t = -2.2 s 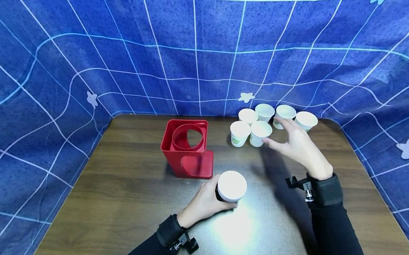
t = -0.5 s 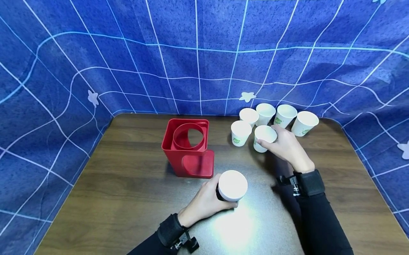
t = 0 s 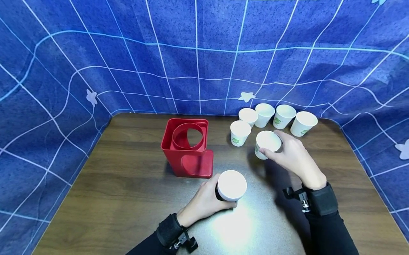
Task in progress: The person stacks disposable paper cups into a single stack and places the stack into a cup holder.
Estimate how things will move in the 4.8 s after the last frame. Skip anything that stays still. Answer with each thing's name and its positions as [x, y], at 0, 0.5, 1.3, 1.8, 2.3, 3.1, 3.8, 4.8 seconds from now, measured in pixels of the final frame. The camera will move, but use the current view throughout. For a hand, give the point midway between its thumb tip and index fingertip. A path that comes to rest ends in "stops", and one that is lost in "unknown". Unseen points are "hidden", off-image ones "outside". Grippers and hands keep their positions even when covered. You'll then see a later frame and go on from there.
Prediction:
white paper cup with green logo: [267, 144] [263, 149] [258, 154] [249, 164] [239, 172] [233, 183] stops
right hand: [261, 142] [258, 147] [255, 153] [245, 163] [235, 171] [227, 182] stops

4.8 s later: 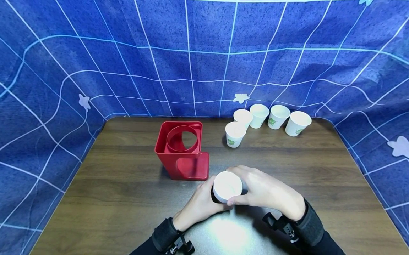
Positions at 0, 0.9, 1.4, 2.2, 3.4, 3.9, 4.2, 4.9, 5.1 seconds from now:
white paper cup with green logo: [235, 135] [235, 135] [235, 135] [235, 135] [234, 134] [234, 134] [234, 133] [238, 140] [240, 143]
right hand: [222, 187] [223, 184] [236, 157] [246, 128] [234, 133] [233, 133] [232, 133] [236, 140] [238, 142]

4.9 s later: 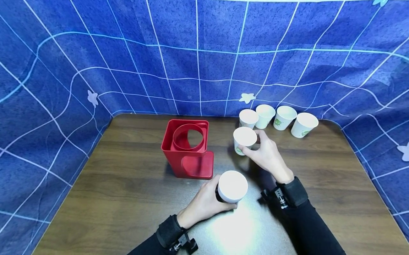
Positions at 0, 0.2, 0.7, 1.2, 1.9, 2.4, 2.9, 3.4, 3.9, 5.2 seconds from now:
white paper cup with green logo: [244, 140] [246, 143] [249, 145] [248, 150] [238, 170] [236, 180] [233, 184] stops
right hand: [242, 140] [244, 142] [248, 145] [247, 151] [237, 172] [235, 180] [234, 187] [233, 187] [231, 186] [229, 187]

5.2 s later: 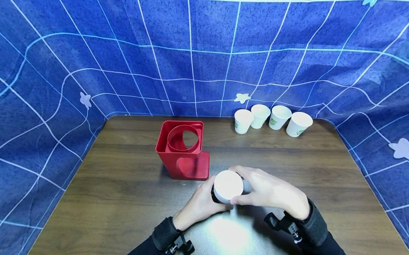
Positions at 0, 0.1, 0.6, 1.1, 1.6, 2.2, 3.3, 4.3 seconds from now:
right hand: [225, 187] [225, 187] [226, 185] [235, 163] [238, 142] [241, 124] stops

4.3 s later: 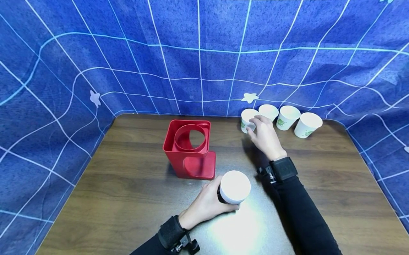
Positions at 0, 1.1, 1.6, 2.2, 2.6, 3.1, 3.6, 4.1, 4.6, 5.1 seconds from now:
white paper cup with green logo: [249, 120] [247, 125] [246, 125] [248, 135] [253, 147] [258, 148] [261, 149] [258, 154] [249, 164] [243, 171]
right hand: [245, 125] [243, 123] [242, 121] [244, 131] [248, 143] [252, 144] [255, 145] [251, 153] [243, 163] [236, 169]

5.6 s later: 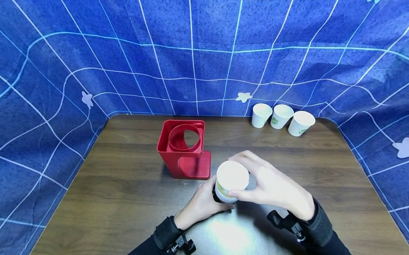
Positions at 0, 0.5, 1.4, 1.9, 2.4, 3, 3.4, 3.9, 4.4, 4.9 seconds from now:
right hand: [223, 179] [222, 184] [223, 186] [223, 186] [223, 186] [223, 185] [230, 178] [264, 146] [286, 127] [301, 120]

